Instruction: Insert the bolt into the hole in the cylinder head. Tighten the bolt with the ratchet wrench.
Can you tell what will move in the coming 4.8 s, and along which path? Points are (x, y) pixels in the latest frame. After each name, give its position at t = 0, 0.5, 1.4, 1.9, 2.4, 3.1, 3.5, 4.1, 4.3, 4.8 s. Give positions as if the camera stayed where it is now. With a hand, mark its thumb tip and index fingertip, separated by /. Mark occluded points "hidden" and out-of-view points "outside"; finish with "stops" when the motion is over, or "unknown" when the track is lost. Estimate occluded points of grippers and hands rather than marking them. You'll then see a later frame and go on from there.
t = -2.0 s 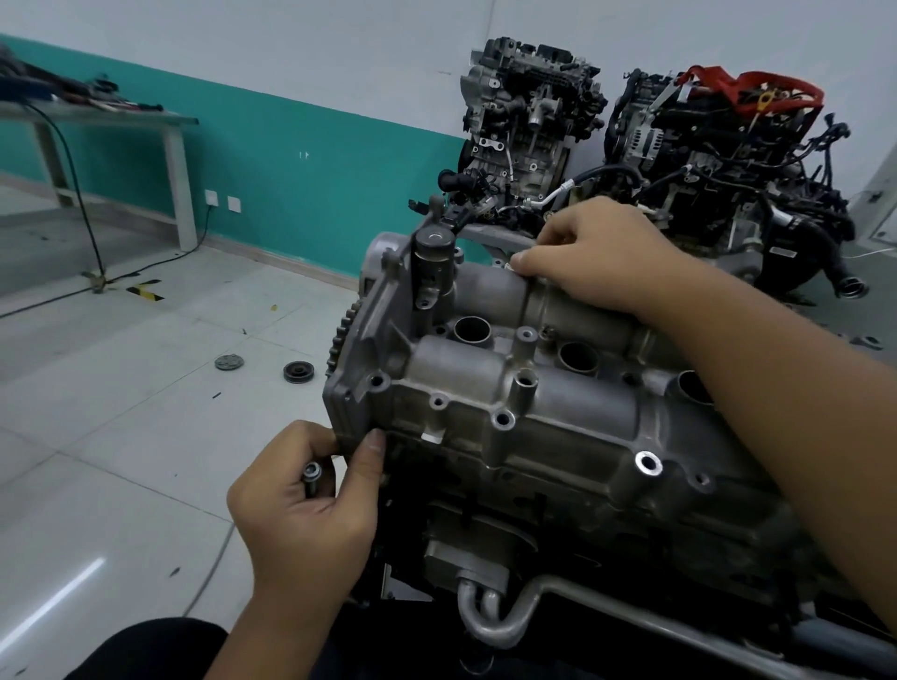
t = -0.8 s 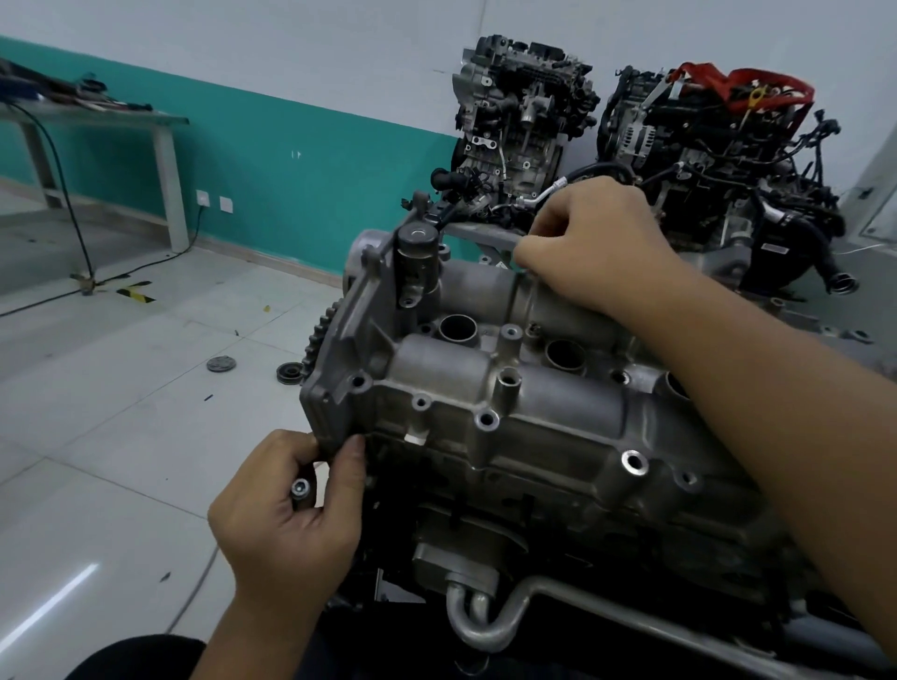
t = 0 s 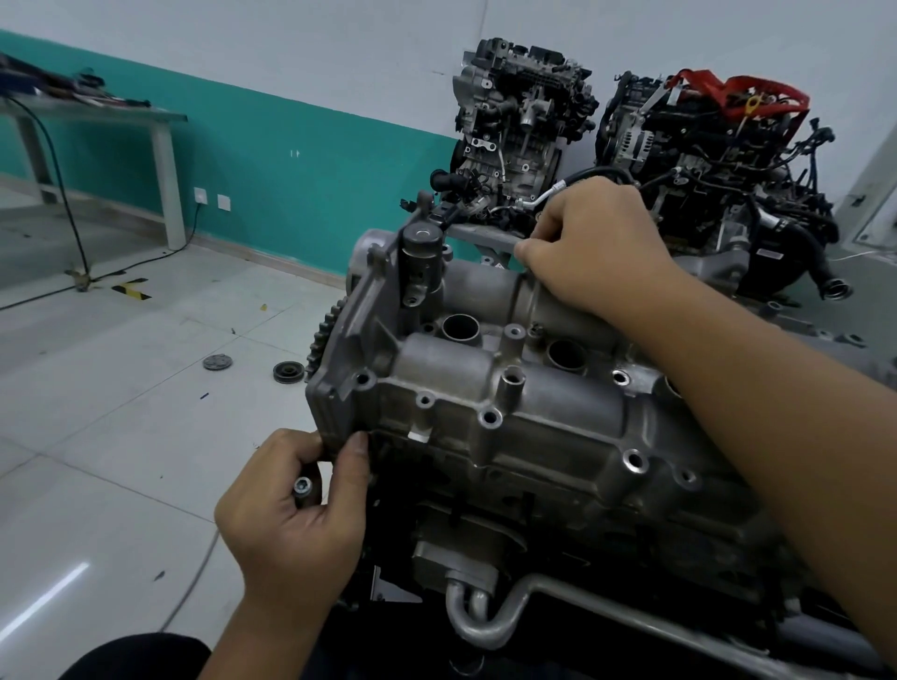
short steel bolt: (303, 489) (302, 490) (300, 491) (298, 494) (301, 494) (318, 539) outside hidden hidden hidden
left hand: (348, 431)/(340, 468) (346, 432)/(336, 468) (348, 434)/(338, 467) (348, 435)/(338, 468) (344, 434)/(335, 459) (351, 495)/(357, 454) (667, 619)/(694, 612) unknown
right hand: (523, 242)/(531, 259) (518, 237)/(549, 260) (501, 236)/(547, 256) (501, 232)/(541, 251) (509, 236)/(541, 263) (498, 229)/(556, 247) (632, 283)/(667, 298) unknown

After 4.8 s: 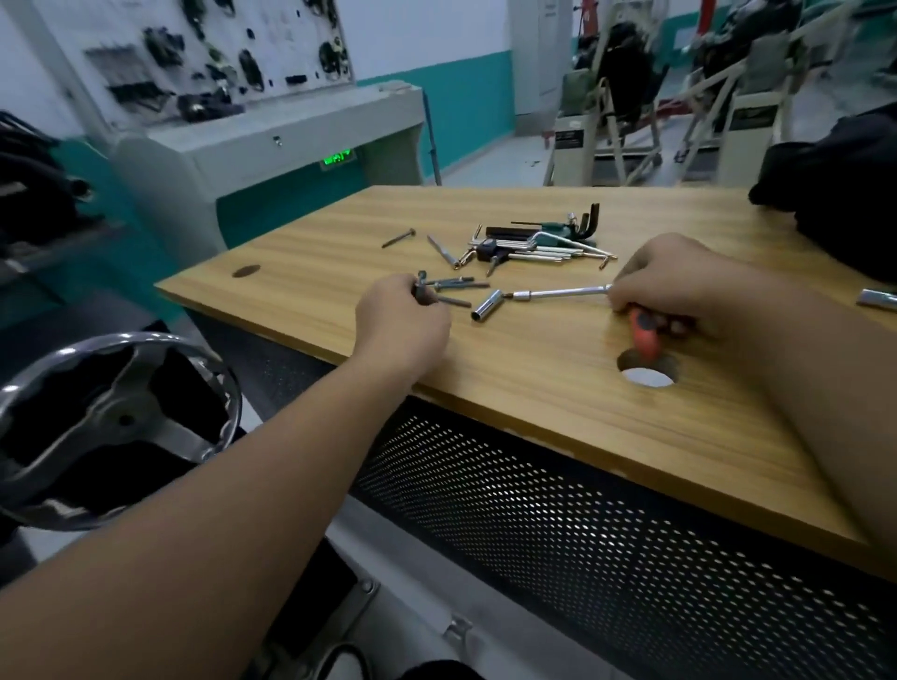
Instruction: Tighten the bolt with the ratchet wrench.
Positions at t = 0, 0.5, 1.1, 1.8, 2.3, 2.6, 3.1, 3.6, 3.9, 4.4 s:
red-handled ratchet wrench with extension: (634, 297) (630, 255) (627, 253) (625, 253) (626, 252) (628, 252) (636, 239) (553, 282) (564, 266) (573, 260)
bunch of long bolts: (448, 289) (448, 289) (448, 289) (448, 289) (444, 260) (463, 277) (406, 232) (466, 264) (465, 265) (370, 246)
short steel bolt: (422, 292) hidden hidden (441, 327) stops
left hand: (439, 297)/(441, 293) (446, 288)/(413, 289) (427, 268)/(427, 270) (420, 259)/(423, 272) (469, 267)/(454, 275) (494, 287)/(479, 285) (406, 233)/(425, 233) (486, 272)/(472, 264) (482, 272)/(469, 281) (390, 253)/(401, 248)
right hand: (622, 303)/(623, 310) (618, 262)/(609, 253) (617, 261)/(613, 247) (615, 260)/(613, 244) (616, 259)/(614, 243) (616, 259)/(614, 243) (633, 241)/(628, 230) (549, 288)/(541, 277) (561, 276)/(553, 266) (568, 270)/(562, 263)

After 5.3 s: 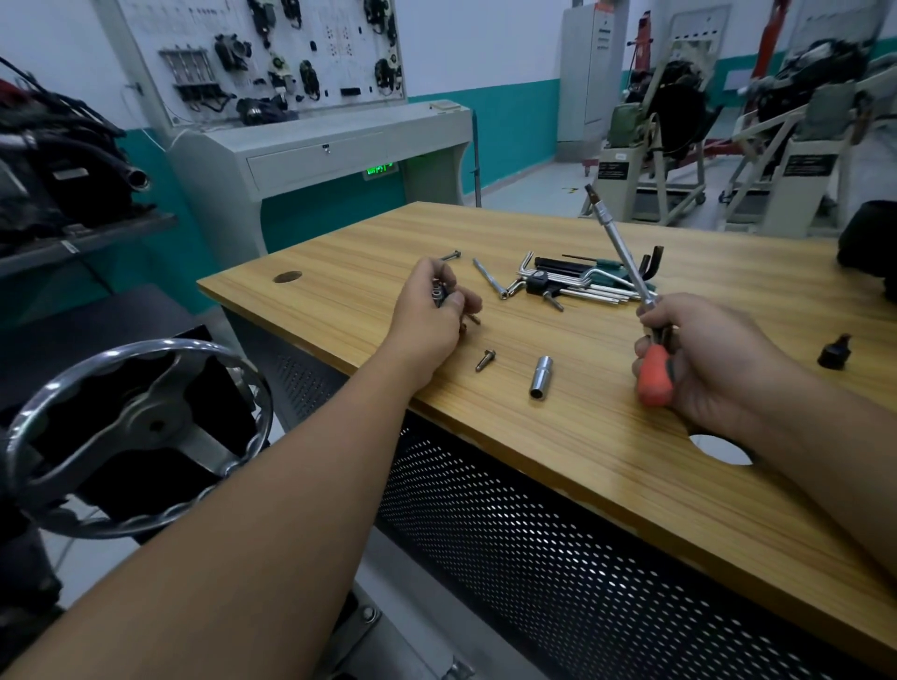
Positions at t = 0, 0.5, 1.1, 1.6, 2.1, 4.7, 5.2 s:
bunch of long bolts: (442, 292) (442, 295) (474, 309) hidden hidden hidden hidden
short steel bolt: (485, 360) (485, 360) (512, 349) (536, 339) (529, 339) hidden hidden
left hand: (452, 295)/(459, 286) (465, 273)/(460, 287) (492, 314)/(483, 310) (539, 334)/(528, 332) (418, 255)/(416, 267) unknown

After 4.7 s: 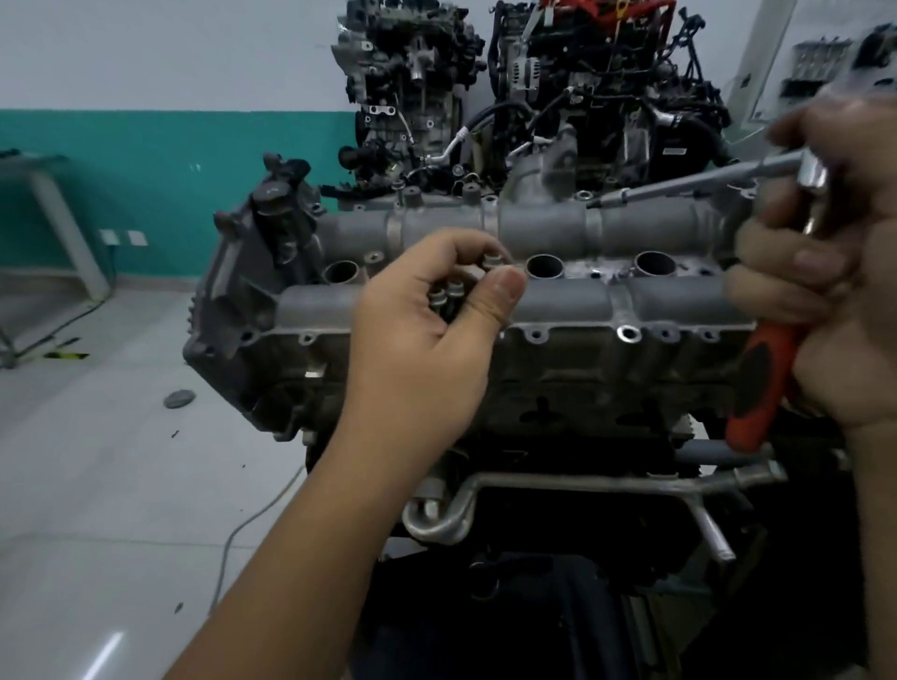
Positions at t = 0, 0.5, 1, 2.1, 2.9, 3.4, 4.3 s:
red-handled ratchet wrench with extension: hidden hidden hidden hidden (599, 26) (600, 7) (581, 53)
bunch of long bolts: hidden hidden hidden hidden (465, 274) (456, 288) (460, 304)

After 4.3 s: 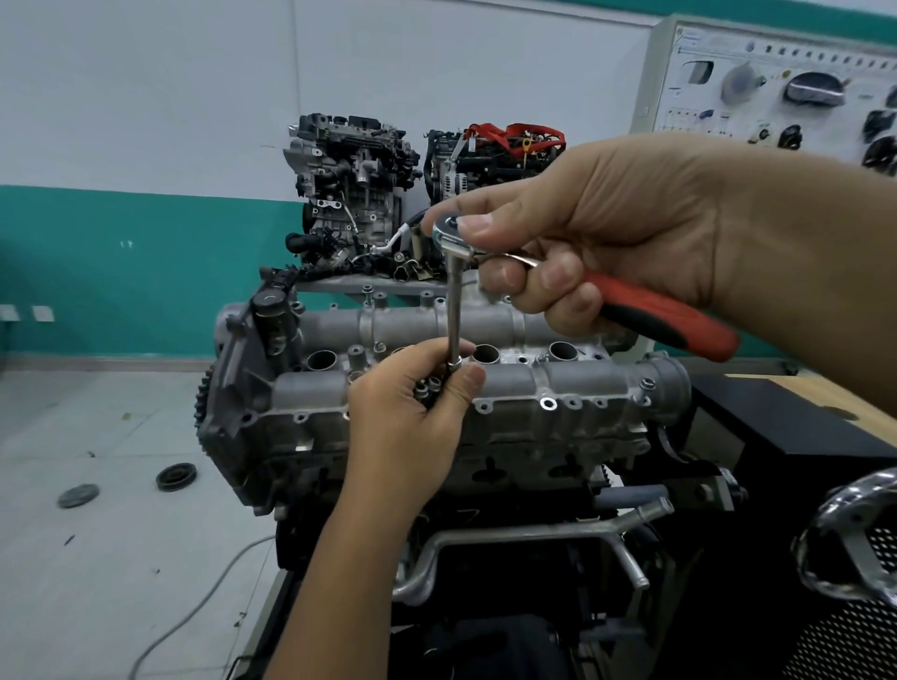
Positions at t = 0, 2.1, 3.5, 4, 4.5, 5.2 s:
red-handled ratchet wrench with extension: (505, 258) hidden hidden (576, 189) (679, 421) (612, 440)
bunch of long bolts: (429, 387) hidden hidden (408, 377) (525, 532) (432, 471)

